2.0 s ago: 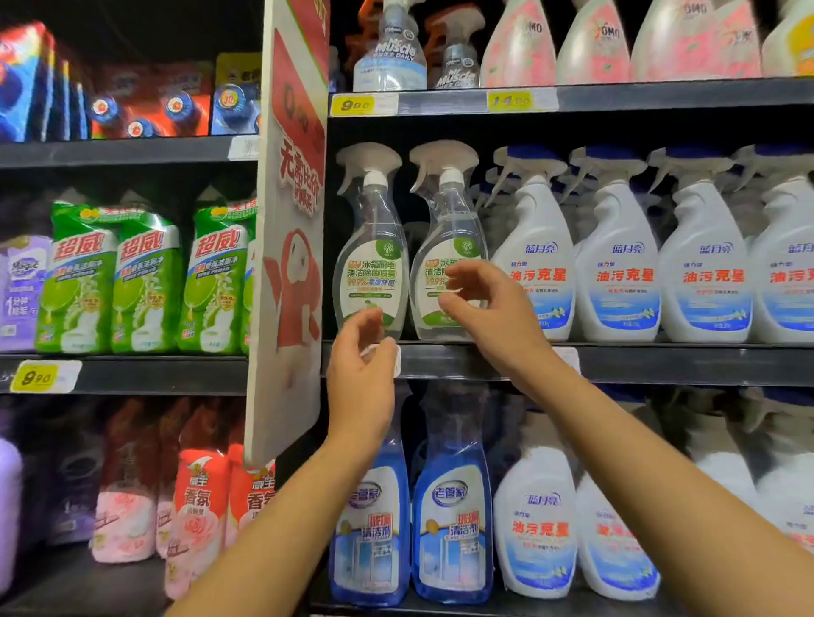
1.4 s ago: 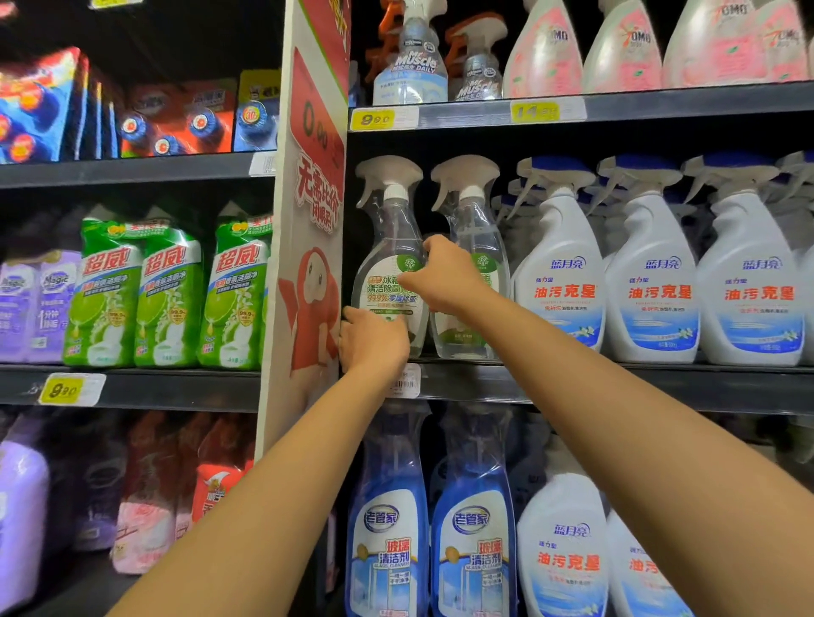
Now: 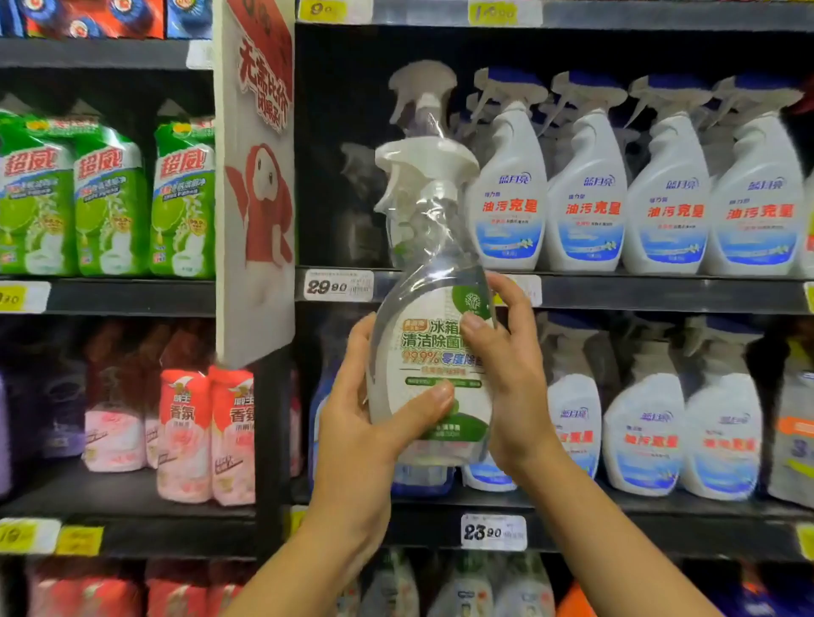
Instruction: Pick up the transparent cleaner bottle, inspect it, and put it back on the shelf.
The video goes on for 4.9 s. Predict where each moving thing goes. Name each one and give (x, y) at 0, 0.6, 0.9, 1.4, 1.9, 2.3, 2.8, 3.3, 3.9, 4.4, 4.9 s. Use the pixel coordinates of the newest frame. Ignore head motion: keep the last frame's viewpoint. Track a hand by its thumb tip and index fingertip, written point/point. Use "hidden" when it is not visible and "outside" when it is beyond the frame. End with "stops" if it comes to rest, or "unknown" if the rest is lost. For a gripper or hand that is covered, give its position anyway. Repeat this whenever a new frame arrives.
transparent spray bottle with green label: (430, 318) outside outside outside outside outside outside outside outside outside outside
left hand: (456, 397)/(407, 314) outside outside outside outside outside outside outside outside outside outside
right hand: (462, 321)/(471, 278) outside outside outside outside outside outside outside outside outside outside

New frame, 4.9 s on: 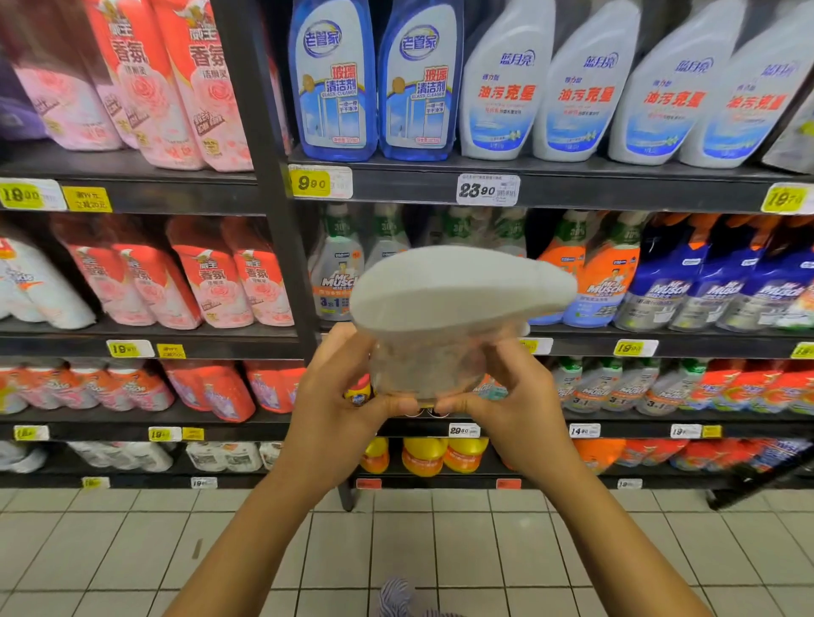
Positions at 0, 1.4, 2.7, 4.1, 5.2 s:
transparent spray bottle with green label: (435, 337) (432, 345) (427, 272) (399, 245) (405, 164)
left hand: (414, 401)/(416, 339) (362, 257)/(392, 251) (387, 227)/(411, 243) (384, 264)/(394, 237) (392, 179)/(375, 157)
right hand: (432, 407)/(453, 336) (445, 405)/(462, 350) (460, 237)/(446, 253) (434, 300)/(428, 245) (405, 251)/(433, 218)

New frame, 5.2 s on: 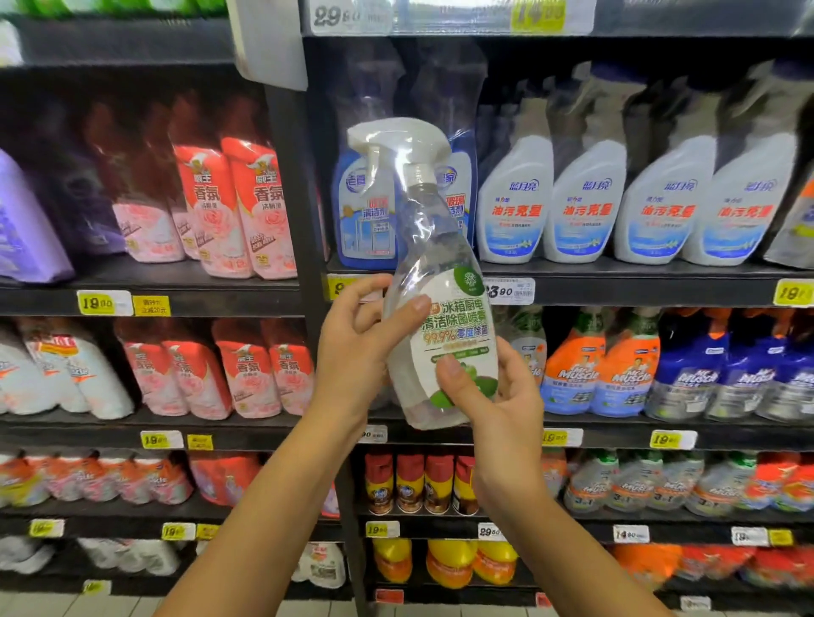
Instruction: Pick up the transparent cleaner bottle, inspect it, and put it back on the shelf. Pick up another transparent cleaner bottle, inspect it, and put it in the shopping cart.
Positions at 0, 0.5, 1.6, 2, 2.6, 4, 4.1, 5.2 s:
transparent spray bottle with green label: (435, 290) (415, 78) outside outside outside outside outside hidden
transparent spray bottle with green label: hidden outside outside outside outside outside outside (471, 322)
left hand: (425, 305)/(407, 281) (409, 116)/(379, 75) outside outside outside outside outside (479, 396)/(458, 357)
right hand: (437, 367)/(460, 332) (413, 180)/(450, 130) outside outside outside outside outside (481, 311)/(483, 288)

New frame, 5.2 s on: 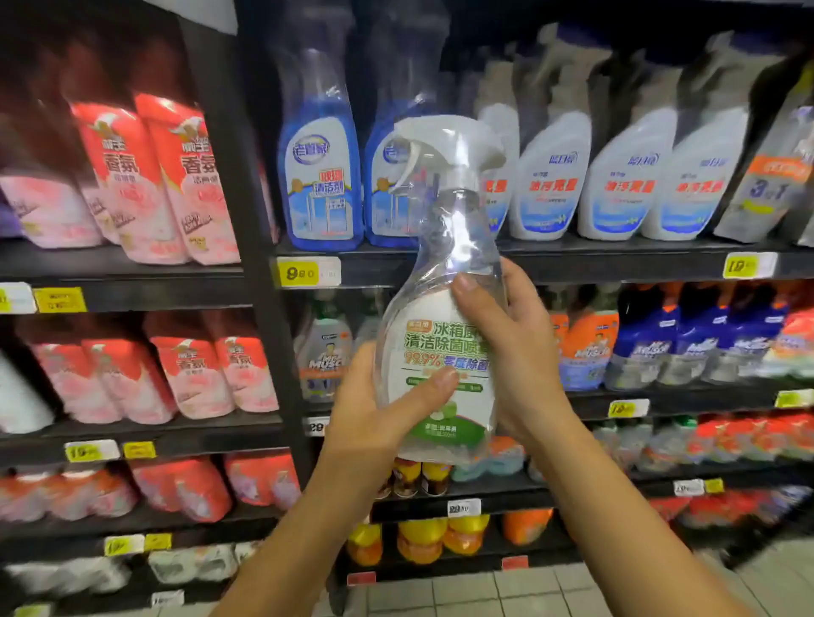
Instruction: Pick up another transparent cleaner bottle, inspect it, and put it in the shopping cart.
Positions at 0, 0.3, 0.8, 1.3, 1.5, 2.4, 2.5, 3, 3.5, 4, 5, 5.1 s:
transparent spray bottle with green label: (443, 305) (464, 381) (512, 395) (540, 438) (547, 436) (511, 428) (508, 426) (492, 426) (516, 406) (517, 385) (544, 368) (545, 369)
left hand: (455, 388)/(430, 345) (444, 408)/(449, 402) (483, 423)/(490, 413) (510, 509)/(500, 453) (518, 514)/(503, 449) (468, 483)/(453, 430) (463, 481)/(448, 428) (469, 476)/(451, 418) (488, 443)/(483, 408) (505, 420)/(546, 443) (553, 360)/(578, 352) (551, 353)/(578, 349)
right hand: (455, 293)/(456, 267) (457, 406)/(471, 336) (513, 452)/(519, 360) (563, 321)/(565, 365) (595, 298)/(588, 368) (559, 444)/(563, 331) (542, 462)/(578, 335) (569, 384)/(539, 370) (565, 317)/(563, 268) (559, 250)/(530, 271) (521, 277)/(506, 286) (522, 289)/(507, 299)

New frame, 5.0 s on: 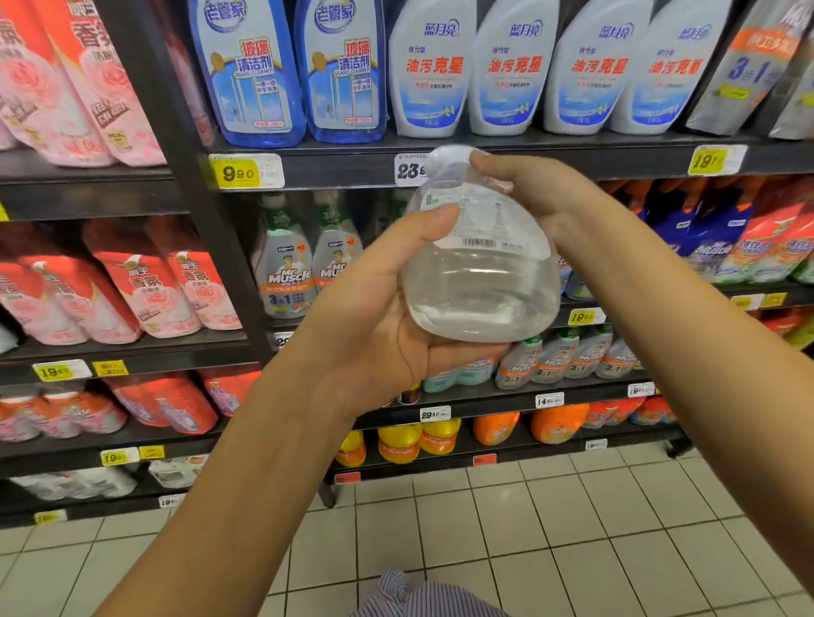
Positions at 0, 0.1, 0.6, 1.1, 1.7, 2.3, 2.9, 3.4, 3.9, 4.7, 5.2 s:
transparent spray bottle with green label: (478, 254) (479, 256) (478, 269) (451, 272) (438, 288) (462, 276) (475, 279) (606, 266) (663, 423) hidden hidden
left hand: (460, 223)/(502, 228) (459, 217)/(503, 225) (467, 250)/(502, 253) (461, 391)/(476, 337) (440, 358)/(486, 332) (503, 414)/(484, 318) (514, 415)/(478, 312) (596, 348)/(605, 326) (570, 425)/(603, 401) unknown
right hand: (465, 164)/(450, 177) (465, 178)/(450, 190) (464, 190)/(449, 199) (448, 236)/(474, 133) (426, 274)/(436, 159) (446, 221)/(482, 164) (454, 244)/(450, 215) (623, 244)/(628, 189) (676, 409)/(732, 386) unknown

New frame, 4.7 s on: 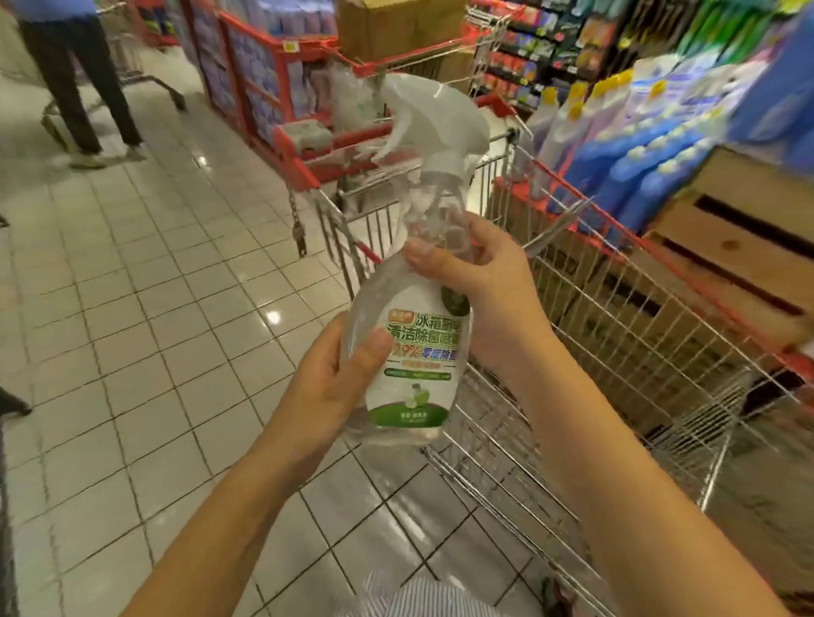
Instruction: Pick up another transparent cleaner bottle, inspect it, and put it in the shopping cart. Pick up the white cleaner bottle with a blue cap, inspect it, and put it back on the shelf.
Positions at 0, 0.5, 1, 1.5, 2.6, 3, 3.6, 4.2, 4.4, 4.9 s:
transparent spray bottle with green label: (417, 286) (662, 240) (722, 280) (644, 362) (589, 390) (593, 389) (603, 381) (603, 381) (603, 381) hidden
left hand: (391, 333)/(397, 306) (618, 274)/(626, 276) (696, 302)/(688, 305) (617, 380)/(618, 373) (577, 401)/(576, 395) (575, 389)/(576, 388) (639, 292)/(640, 297) (447, 332)/(467, 325) (340, 420)/(356, 405) outside
right hand: (405, 259)/(417, 226) (653, 233)/(673, 214) (718, 269)/(744, 257) (629, 364)/(647, 360) (583, 395)/(601, 394) (593, 403)/(611, 401) (686, 308)/(682, 305) (560, 296)/(555, 291) (469, 332)/(467, 328) (47, 573)/(14, 595)

